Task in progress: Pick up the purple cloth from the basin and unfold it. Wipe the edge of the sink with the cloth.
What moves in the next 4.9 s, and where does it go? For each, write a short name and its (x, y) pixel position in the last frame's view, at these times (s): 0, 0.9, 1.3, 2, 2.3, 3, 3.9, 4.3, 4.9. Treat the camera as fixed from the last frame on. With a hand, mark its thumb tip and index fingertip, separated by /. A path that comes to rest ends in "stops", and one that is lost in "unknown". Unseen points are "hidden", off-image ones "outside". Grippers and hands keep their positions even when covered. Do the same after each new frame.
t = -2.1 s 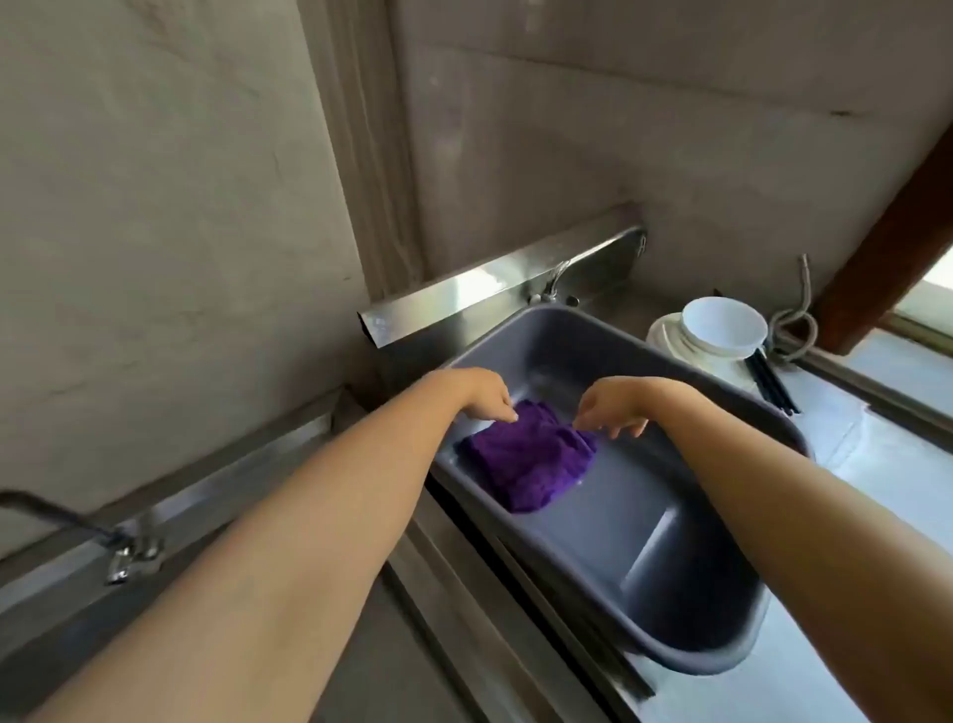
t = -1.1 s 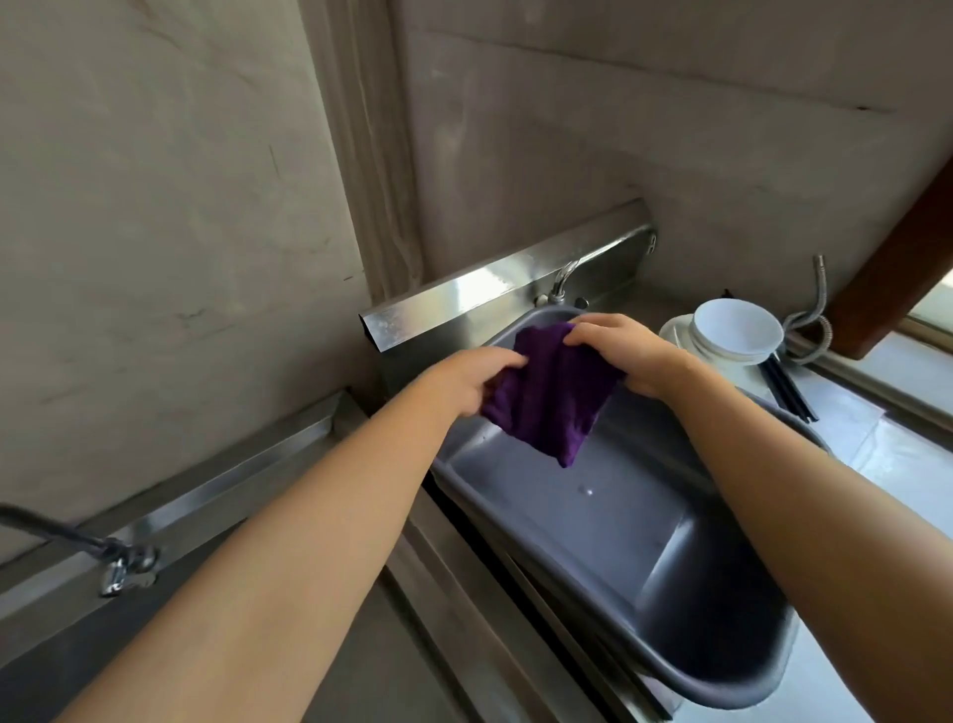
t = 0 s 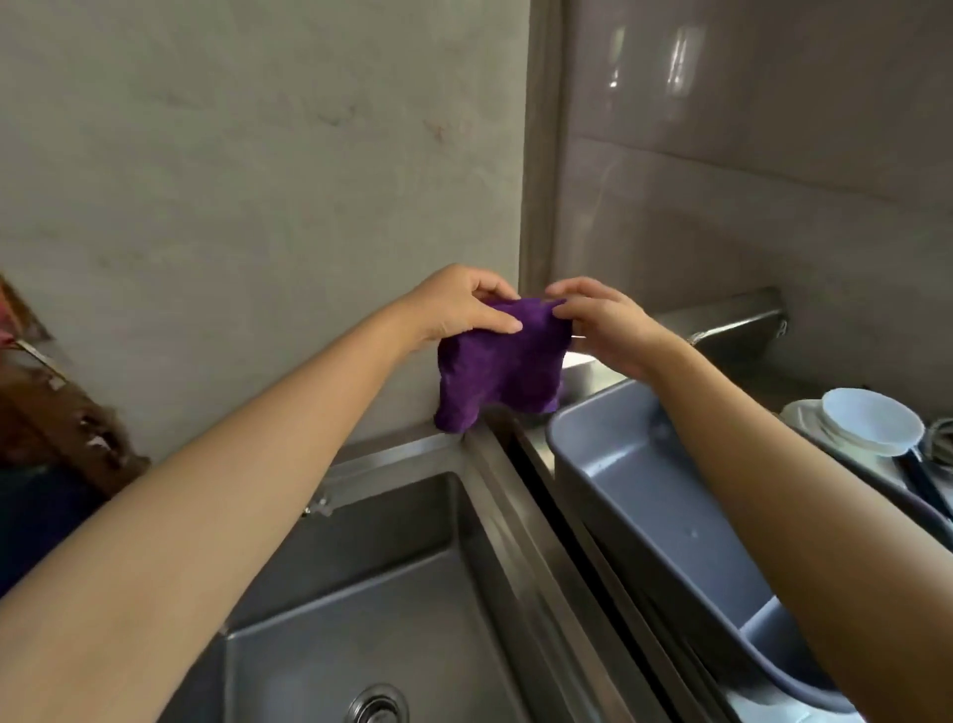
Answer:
purple cloth: (502, 362) (79, 482) (8, 600) (146, 578) (164, 549) (155, 572) (135, 578) (132, 582) (123, 647)
left hand: (517, 329)/(525, 305) outside outside (72, 593)/(80, 573) (93, 613)/(94, 584) (99, 618)/(86, 589) (56, 699)/(55, 659) (65, 695)/(58, 661) outside/(31, 704)
right hand: (553, 315)/(544, 298) (100, 381)/(118, 416) outside/(16, 535) (162, 532)/(161, 536) (134, 539)/(145, 537) (118, 598)/(126, 567) (114, 579)/(127, 568) (108, 573)/(123, 540) (105, 640)/(109, 606)

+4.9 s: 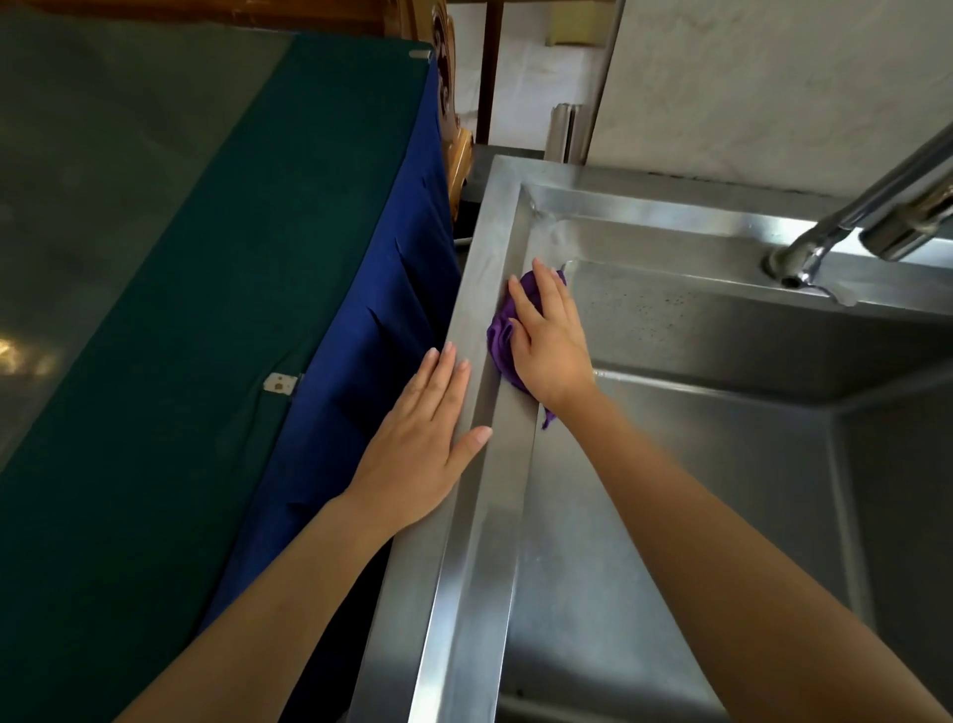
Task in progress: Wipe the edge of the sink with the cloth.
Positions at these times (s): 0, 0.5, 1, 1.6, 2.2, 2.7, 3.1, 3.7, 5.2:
purple cloth: (518, 331) (499, 450) (467, 622) outside outside outside outside outside outside
left hand: (485, 425)/(463, 351) (462, 574)/(434, 475) outside/(387, 655) outside outside outside outside outside outside
right hand: (515, 315)/(517, 275) (496, 444)/(490, 392) (458, 621)/(459, 549) outside outside outside outside outside outside

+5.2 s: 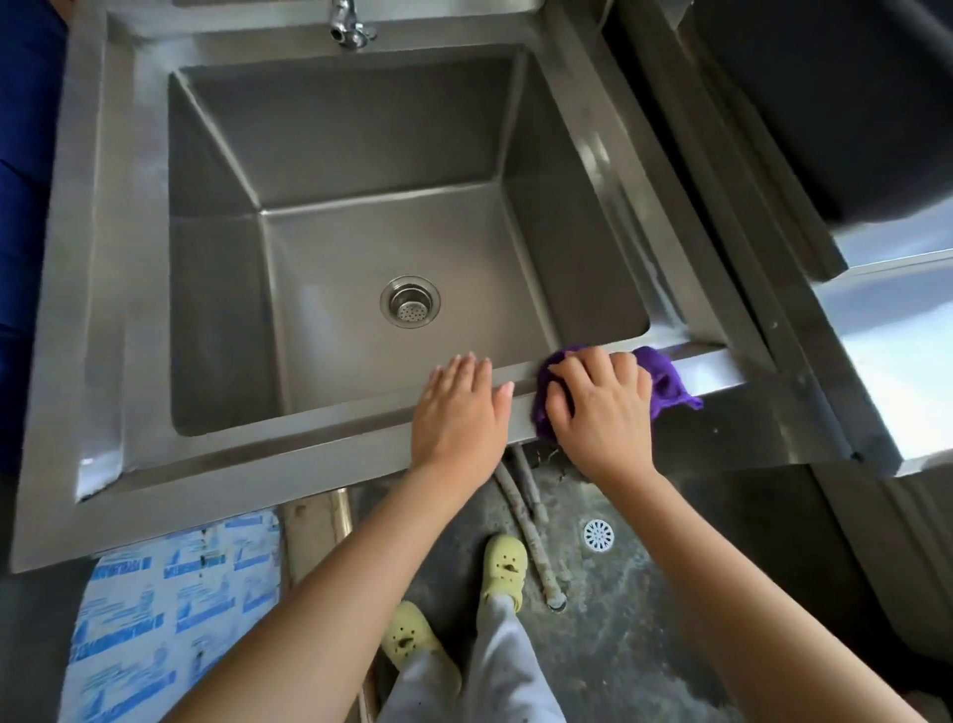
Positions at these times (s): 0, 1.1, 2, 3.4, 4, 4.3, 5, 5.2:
purple cloth: (610, 388) (676, 255) (670, 266) (670, 324) (651, 263) (641, 236) (610, 168) (600, 147)
left hand: (503, 379)/(481, 347) (597, 361)/(549, 357) (642, 274)/(664, 235) (664, 336)/(661, 298) (643, 276)/(642, 236) (634, 248)/(631, 211) (597, 180)/(597, 145) (589, 159)/(588, 125)
right hand: (559, 384)/(564, 381) (628, 253)/(628, 235) (718, 244)/(703, 225) (698, 310)/(697, 277) (702, 296)/(698, 262) (673, 257)/(679, 221) (635, 167)/(648, 131) (636, 166)/(646, 135)

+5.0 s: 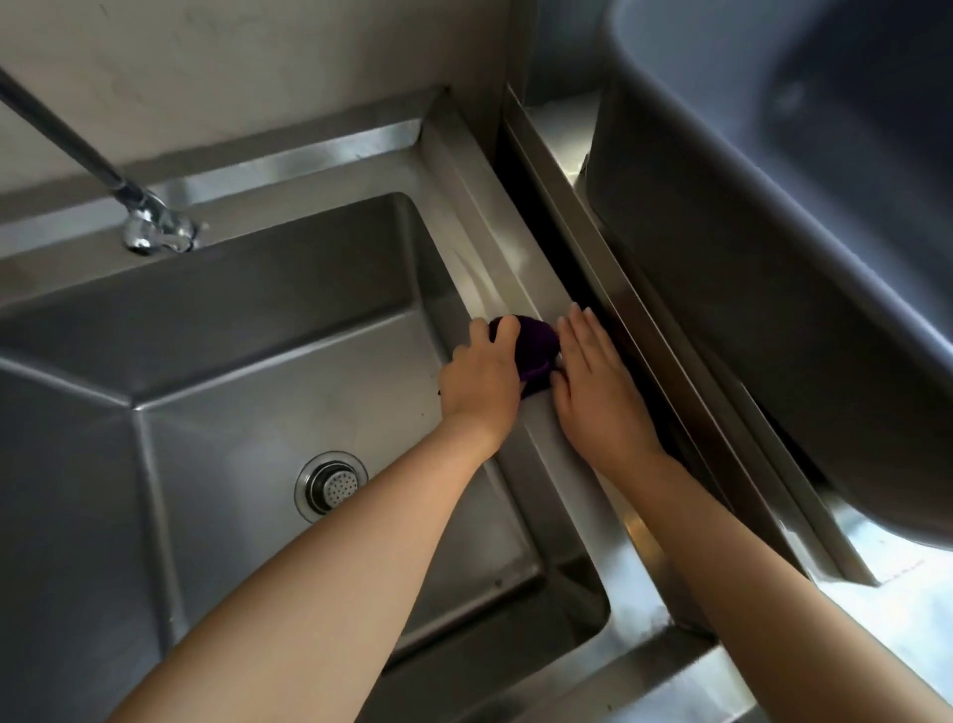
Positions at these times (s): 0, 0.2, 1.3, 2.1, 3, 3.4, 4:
purple cloth: (526, 353) (511, 324) (470, 145) (475, 190) (399, 182) (257, 195) (259, 220)
left hand: (513, 370)/(505, 327) (499, 341)/(491, 298) (469, 138)/(457, 122) (471, 199)/(469, 161) (315, 211)/(305, 177) (240, 289)/(196, 241) (222, 301)/(165, 260)
right hand: (554, 365)/(563, 312) (555, 364)/(562, 314) (516, 300)/(520, 251) (500, 276)/(502, 221) (388, 204)/(404, 167) (267, 184)/(254, 165) (259, 212)/(252, 200)

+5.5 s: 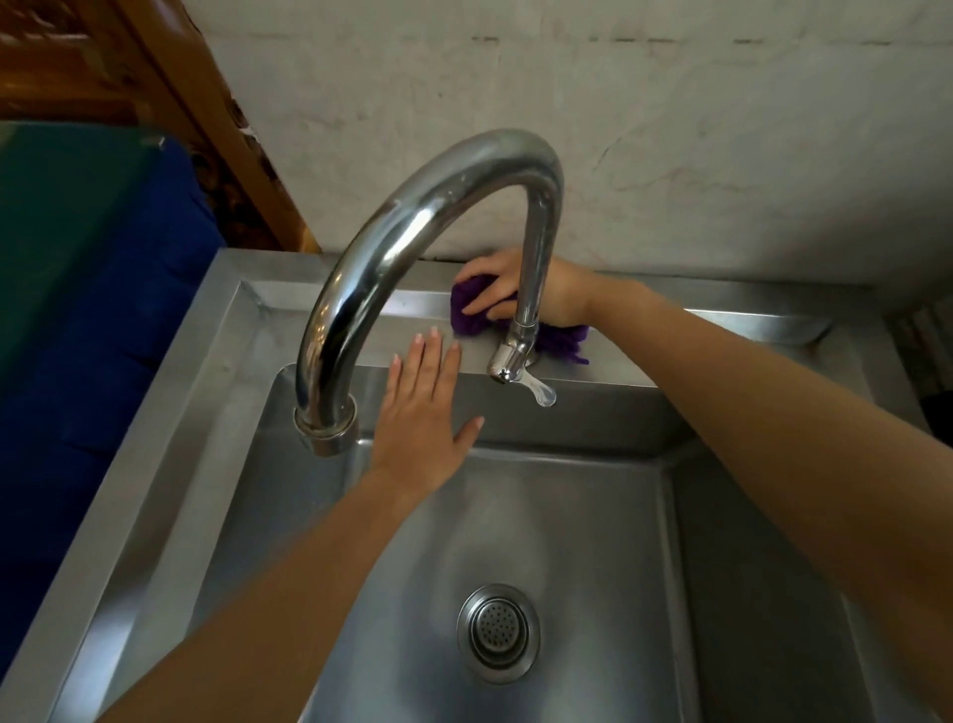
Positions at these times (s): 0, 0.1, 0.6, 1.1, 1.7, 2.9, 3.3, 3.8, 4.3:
purple cloth: (499, 313) (507, 318) (671, 332) (779, 364) (824, 496) (678, 543) (407, 483) (393, 302) (439, 311)
left hand: (480, 412)/(451, 336) (478, 410)/(450, 337) (529, 439)/(496, 377) (697, 420)/(684, 334) (704, 428)/(687, 335) (688, 472)/(674, 426) (407, 452)/(387, 405) (446, 314)/(461, 263) (434, 361)/(459, 313)
right hand: (492, 312)/(463, 297) (504, 316)/(477, 307) (670, 333)/(641, 323) (785, 358)/(773, 336) (791, 524)/(809, 473) (689, 513)/(700, 458) (576, 438)/(578, 396) (525, 403)/(557, 338) (528, 411)/(557, 339)

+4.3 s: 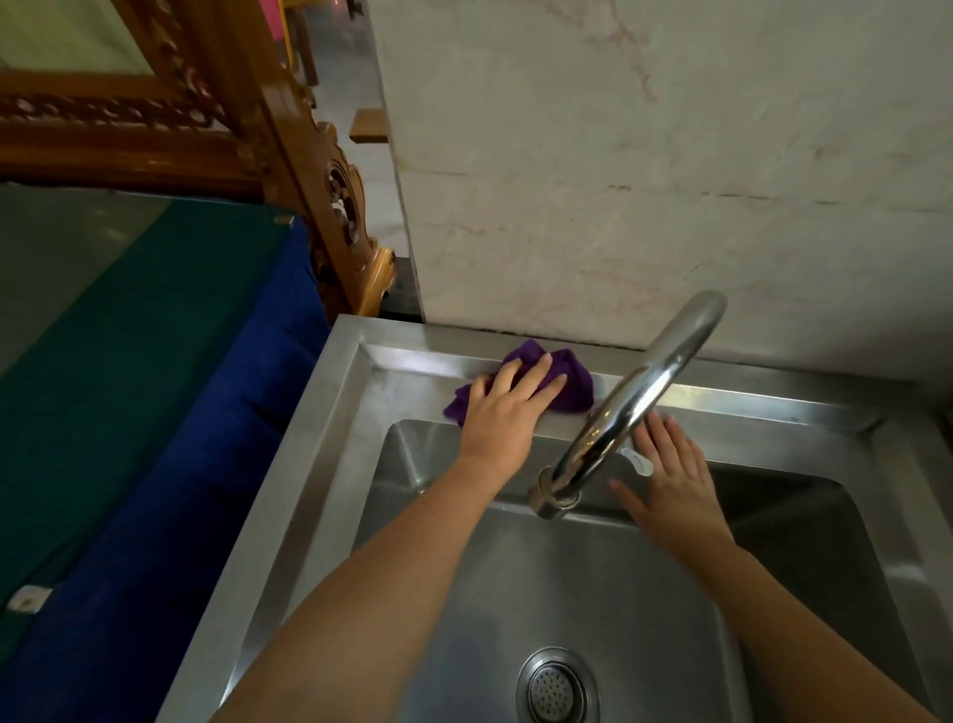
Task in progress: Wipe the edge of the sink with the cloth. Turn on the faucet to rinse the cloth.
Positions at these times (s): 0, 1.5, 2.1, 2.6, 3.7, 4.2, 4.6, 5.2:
purple cloth: (533, 382) (546, 540) (520, 546) (495, 540) (510, 565) (520, 572) (547, 635) (545, 617)
metal faucet handle: (637, 461) (628, 455) (614, 449) (606, 442) (631, 458) stops
left hand: (525, 426)/(551, 385) (507, 491)/(553, 489) (504, 513)/(532, 497) (482, 513)/(506, 496) (489, 531)/(522, 525) (489, 522)/(503, 518) (526, 484)/(559, 528) (512, 498)/(554, 535)
right hand: (609, 477)/(637, 413) (624, 416)/(609, 445) (595, 425)/(605, 468) (594, 425)/(597, 437) (626, 483)/(648, 493) (551, 550)/(556, 542) (546, 478)/(543, 509) (526, 463)/(526, 501)

